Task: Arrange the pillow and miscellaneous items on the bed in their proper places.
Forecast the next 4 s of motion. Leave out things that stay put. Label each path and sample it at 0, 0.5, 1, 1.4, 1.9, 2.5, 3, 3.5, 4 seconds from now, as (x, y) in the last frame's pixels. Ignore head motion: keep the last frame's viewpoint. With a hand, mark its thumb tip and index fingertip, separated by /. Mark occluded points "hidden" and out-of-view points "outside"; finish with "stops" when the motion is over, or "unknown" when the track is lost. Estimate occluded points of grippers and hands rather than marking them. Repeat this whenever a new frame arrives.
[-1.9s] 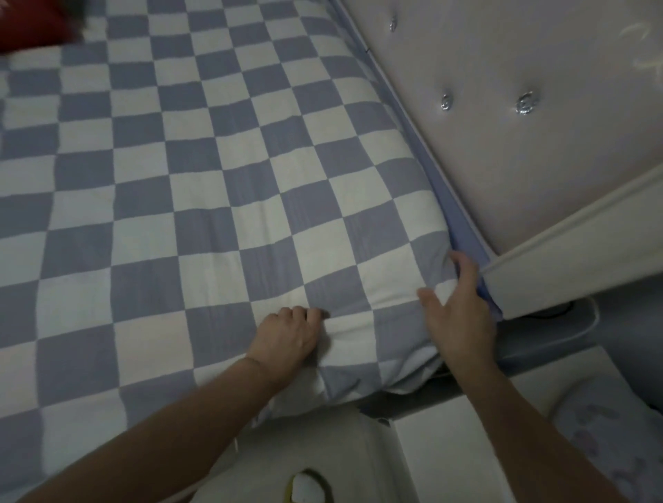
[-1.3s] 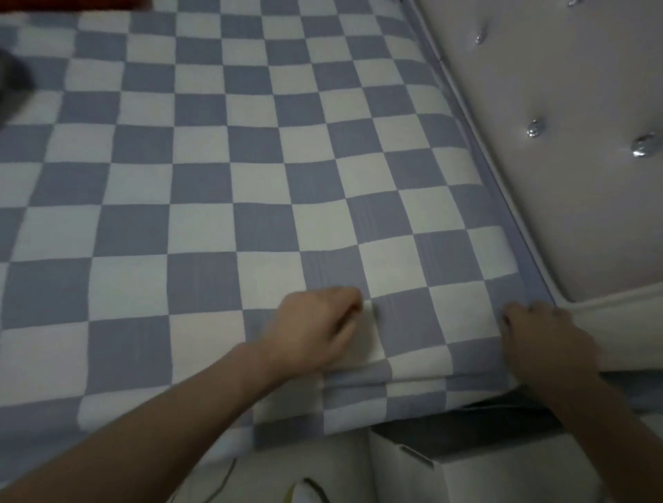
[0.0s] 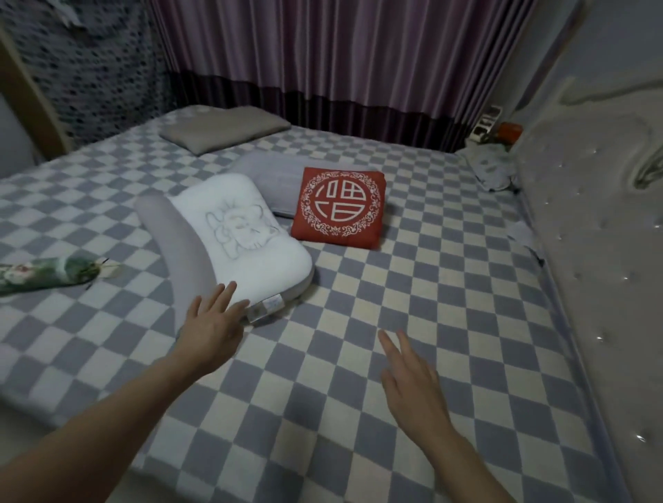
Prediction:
white and grey cat pillow: (226, 247) (226, 247) (217, 247) (218, 245) (266, 253) (493, 328) (500, 360) (510, 358) (506, 361)
left hand: (246, 318)/(248, 291) (190, 262)/(189, 251) (204, 269)/(171, 273) (210, 257)/(201, 256) (281, 248)/(278, 239) (481, 326)/(476, 300) (447, 379)/(430, 366) (448, 394)/(418, 361) (440, 411)/(426, 371)
right hand: (384, 359)/(382, 320) (271, 273)/(280, 250) (259, 274)/(273, 262) (270, 264)/(295, 261) (339, 283)/(366, 308) (537, 421)/(600, 471) (551, 476)/(568, 494) (568, 486)/(594, 478) outside/(596, 498)

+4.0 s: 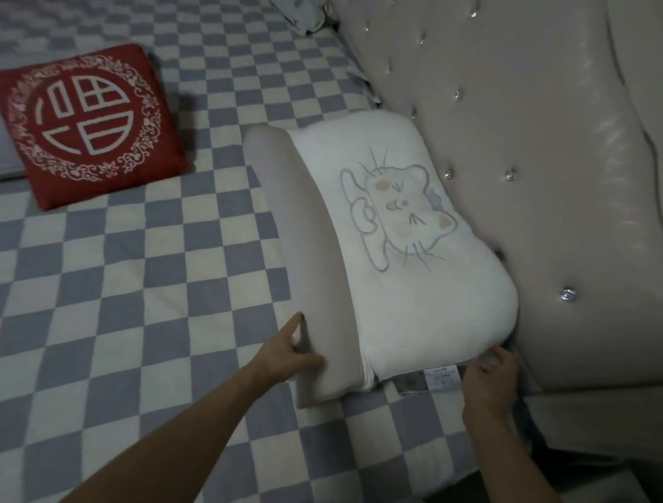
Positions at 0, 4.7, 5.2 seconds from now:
left hand: (324, 356)/(298, 310) outside outside

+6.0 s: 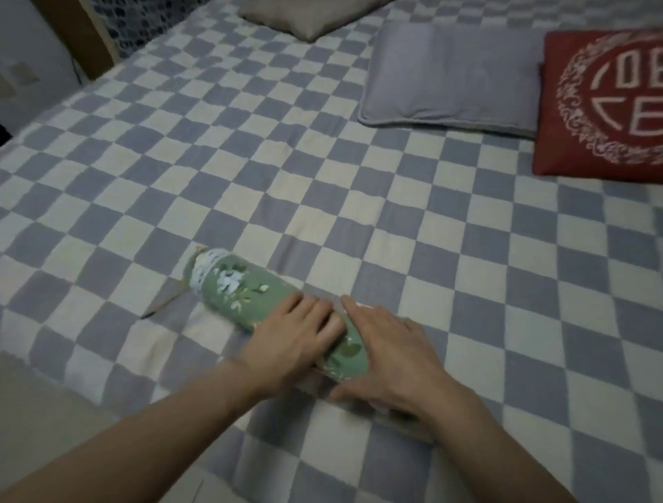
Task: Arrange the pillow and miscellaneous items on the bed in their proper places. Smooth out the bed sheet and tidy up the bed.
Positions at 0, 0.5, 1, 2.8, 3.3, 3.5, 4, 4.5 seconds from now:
checkered bed sheet: (342, 228) (342, 228) (342, 228) (294, 225) (247, 217) (232, 212) (191, 191) (140, 181)
green floral bolster: (295, 322) outside outside hidden hidden hidden hidden hidden
left hand: (308, 362)/(323, 324) outside outside (205, 321)/(188, 309) (219, 273)/(213, 249) (141, 285)/(114, 268) (144, 280)/(127, 262) (4, 231)/(6, 222)
right hand: (328, 382)/(341, 284) outside unknown

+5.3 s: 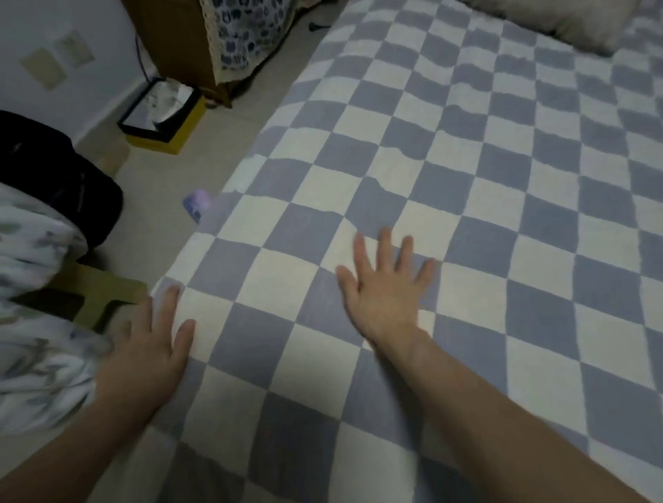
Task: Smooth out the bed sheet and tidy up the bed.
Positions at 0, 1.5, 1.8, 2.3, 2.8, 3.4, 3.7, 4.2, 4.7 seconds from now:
checkered bed sheet: (456, 239) outside (328, 480) (442, 456) (238, 212) (307, 291) (308, 279) (278, 284) (309, 294)
left hand: (197, 319)/(185, 294) outside (21, 430)/(28, 434) (76, 428)/(98, 375) outside (143, 324)/(162, 319) (152, 326)/(167, 313) (129, 328)/(146, 322) (199, 322)/(205, 339)
right hand: (346, 262)/(363, 225) outside (181, 495)/(241, 441) outside outside (175, 328)/(225, 310) (166, 325)/(226, 308) (162, 325)/(219, 306) (186, 337)/(227, 313)

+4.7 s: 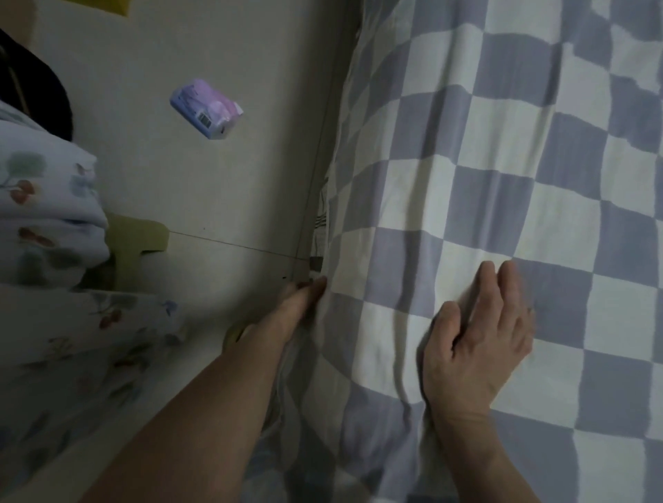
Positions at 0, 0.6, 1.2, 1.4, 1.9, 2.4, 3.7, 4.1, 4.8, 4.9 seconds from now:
checkered bed sheet: (497, 228) (534, 249) outside stops
left hand: (335, 272)/(323, 286) (315, 230)/(295, 196) outside unknown
right hand: (457, 305)/(489, 269) (267, 467)/(273, 437) outside outside unknown

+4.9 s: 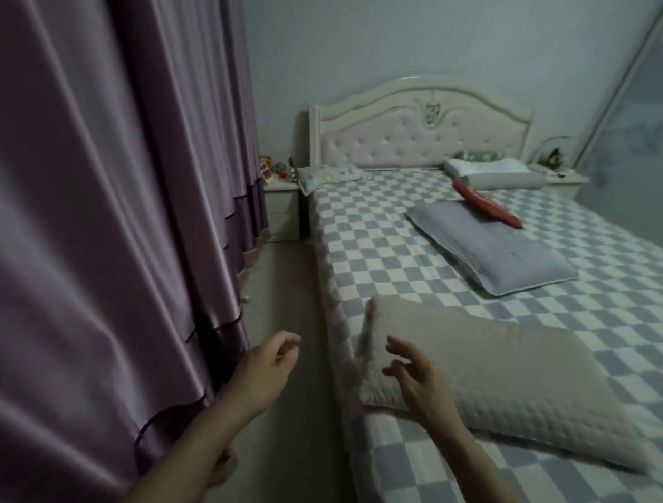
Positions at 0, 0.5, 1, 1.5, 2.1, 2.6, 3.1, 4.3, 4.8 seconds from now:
checkered bed sheet: (445, 270) (445, 270) (445, 270) (445, 270) (445, 270) (445, 270) (445, 270) (445, 270) (389, 262)
small animal print pillow: (328, 176) (328, 176) (328, 176) (328, 176) (328, 176) (324, 175) (326, 174) (407, 223) (400, 257)
left hand: (295, 349)/(305, 341) (298, 226)/(304, 219) (303, 170)/(307, 171) (322, 153)/(325, 152) (325, 143)/(327, 146) (329, 166)/(324, 165) (332, 164)/(331, 166) (405, 179)/(406, 185) (367, 231)/(377, 232)
right hand: (393, 362)/(384, 339) (360, 239)/(356, 224) (341, 183)/(341, 173) (353, 164)/(354, 157) (351, 149)/(352, 145) (343, 159)/(345, 159) (341, 167)/(343, 167) (409, 188)/(421, 189) (370, 234)/(379, 241)

